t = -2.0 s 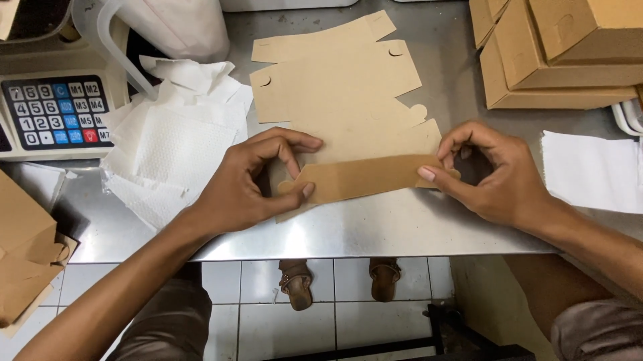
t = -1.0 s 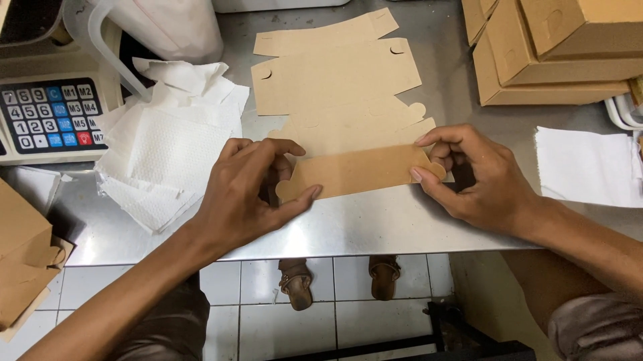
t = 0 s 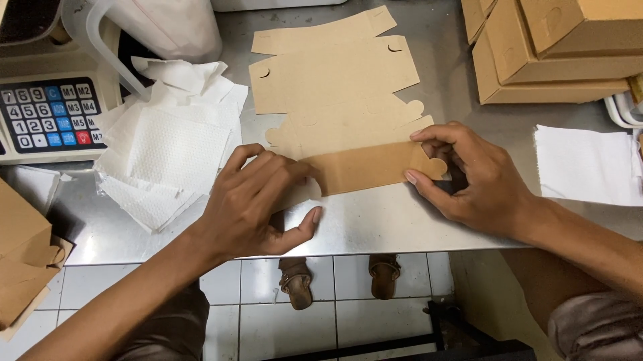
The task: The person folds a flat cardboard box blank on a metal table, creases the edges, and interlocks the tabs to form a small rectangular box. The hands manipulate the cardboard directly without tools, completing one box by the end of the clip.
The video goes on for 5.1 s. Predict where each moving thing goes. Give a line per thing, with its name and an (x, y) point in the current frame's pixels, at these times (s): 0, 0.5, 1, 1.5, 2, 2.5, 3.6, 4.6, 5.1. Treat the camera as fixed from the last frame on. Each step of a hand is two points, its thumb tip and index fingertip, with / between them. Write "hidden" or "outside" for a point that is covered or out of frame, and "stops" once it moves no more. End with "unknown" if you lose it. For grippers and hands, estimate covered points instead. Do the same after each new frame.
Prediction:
brown cardboard box blank: (342, 107) (342, 107) (346, 108) (348, 116) (364, 113) (367, 109) stops
left hand: (320, 202)/(304, 180) (325, 201)/(325, 170) (311, 195)/(293, 193) (309, 216)/(314, 169) (327, 204)/(329, 183) (319, 216)/(330, 171) (335, 232)/(354, 190) (337, 237)/(352, 193) (337, 242)/(349, 194)
right hand: (408, 177)/(417, 138) (418, 183)/(411, 151) (444, 165)/(430, 128) (443, 157)/(421, 161) (416, 166)/(419, 138) (415, 184)/(426, 146) (434, 152)/(439, 120) (441, 165)/(417, 131) (450, 142)/(424, 129)

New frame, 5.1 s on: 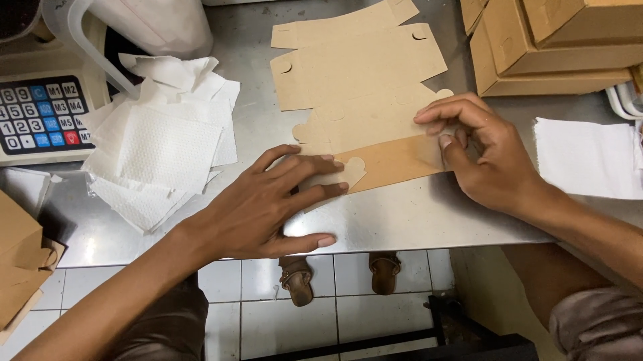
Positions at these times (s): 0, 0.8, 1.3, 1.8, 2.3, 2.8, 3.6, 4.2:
brown cardboard box blank: (366, 101) (364, 102) (364, 102) (363, 110) (361, 116) (346, 113) (359, 153) (353, 153)
left hand: (332, 240)/(344, 191) (328, 230)/(311, 192) (328, 234)/(328, 199) (310, 205)/(331, 165) (323, 192)/(297, 139) (400, 263)/(377, 195) (344, 242)/(341, 249) (295, 225)/(295, 214)
right hand: (448, 136)/(421, 123) (458, 152)/(427, 129) (457, 145)/(438, 143) (458, 163)/(431, 195) (450, 168)/(415, 195) (403, 190)/(393, 164) (361, 231)/(355, 230) (349, 184)/(340, 185)

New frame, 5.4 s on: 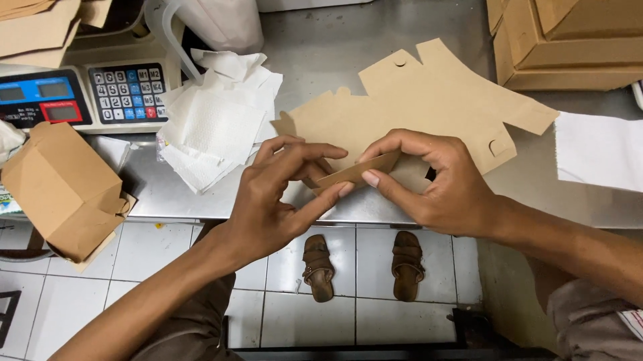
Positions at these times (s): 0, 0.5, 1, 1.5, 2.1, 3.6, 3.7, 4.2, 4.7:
brown cardboard box blank: (402, 118) (410, 113) (408, 110) (371, 83) (388, 84) (331, 96) (334, 97) (326, 122) (330, 133)
left hand: (350, 189)/(340, 157) (349, 194)/(350, 160) (350, 195)/(350, 166) (314, 148)/(305, 112) (354, 180)/(365, 145) (354, 167)/(361, 141) (352, 168)/(359, 148) (348, 170)/(355, 155) (323, 154)/(332, 150)
right hand: (367, 175)/(362, 164) (368, 173)/(365, 162) (366, 177)/(360, 169) (407, 212)/(416, 213) (395, 144)/(411, 108) (391, 145)/(381, 149) (390, 148)/(389, 152) (395, 151)/(414, 151) (399, 148)/(416, 149)

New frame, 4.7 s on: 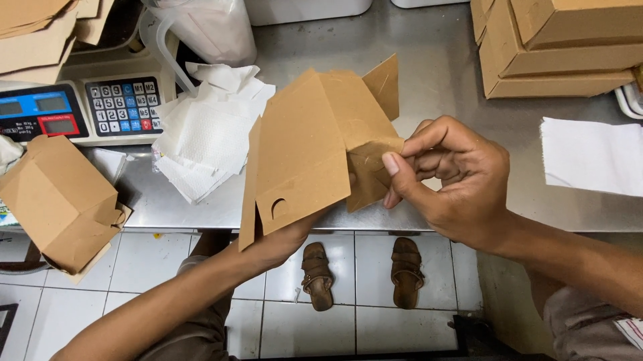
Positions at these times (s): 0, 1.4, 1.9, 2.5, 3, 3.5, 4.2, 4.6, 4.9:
brown cardboard box blank: (320, 145) (323, 110) (401, 181) (352, 204) (347, 200) (341, 203) (313, 205) (308, 205) (312, 221)
left hand: (314, 165)/(324, 161) (286, 165)/(296, 172) (323, 160)/(340, 159) (321, 150)/(333, 147) (320, 154)/(329, 152) (297, 176)/(329, 142) (349, 201)/(323, 122) (353, 179)/(342, 120) (359, 200)/(377, 162)
right hand: (387, 160)/(403, 161) (428, 127)/(385, 121) (474, 107)/(448, 117) (433, 155)/(385, 114) (438, 162)/(387, 108) (433, 150)/(395, 139) (392, 182)/(375, 156) (382, 195)/(358, 181) (405, 157)/(398, 124)

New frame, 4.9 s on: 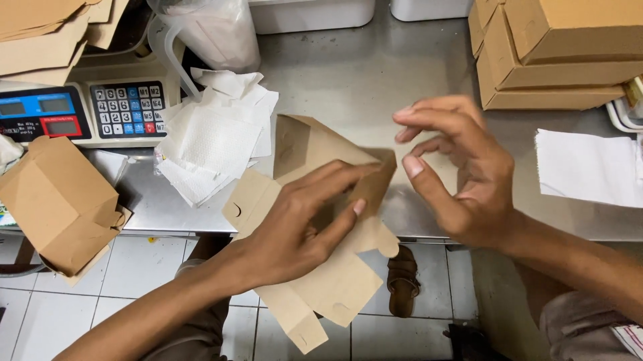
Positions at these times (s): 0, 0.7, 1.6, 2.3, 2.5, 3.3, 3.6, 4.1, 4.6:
left hand: (363, 200)/(381, 164) (360, 204)/(368, 184) (361, 206)/(374, 188) (351, 184)/(355, 161) (347, 180)/(344, 157) (355, 187)/(358, 162) (355, 183)/(353, 160) (336, 176)/(329, 150) (354, 188)/(356, 157)
right hand: (408, 160)/(402, 128) (403, 164)/(402, 167) (380, 195)/(387, 192) (395, 167)/(399, 146) (391, 168)/(388, 160) (381, 178)/(390, 182) (387, 176)/(383, 179) (375, 223)/(371, 208) (385, 201)/(410, 210)

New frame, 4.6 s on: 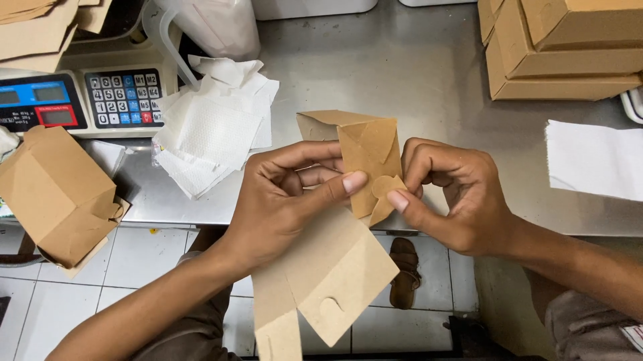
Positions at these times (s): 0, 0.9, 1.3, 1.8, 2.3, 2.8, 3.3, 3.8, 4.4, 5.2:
brown cardboard box blank: (332, 216) (330, 216) (331, 217) (331, 217) (331, 214) (376, 159) (381, 144) (366, 114) (332, 154) (313, 130)
left hand: (358, 182)/(361, 149) (361, 187)/(351, 168) (363, 190)/(342, 179) (363, 188)/(342, 194) (365, 190)/(349, 191) (386, 265)/(383, 267) (340, 233)/(346, 233) (292, 169)/(292, 183) (376, 214)/(368, 157) (353, 167)/(319, 163)
right hand: (391, 195)/(416, 204) (385, 193)/(406, 200) (381, 191)/(395, 194) (381, 187)/(388, 178) (391, 180)/(391, 168) (421, 151)/(395, 142) (483, 88)/(418, 92) (447, 102)/(436, 107) (407, 145)/(400, 140) (413, 149)/(404, 144)

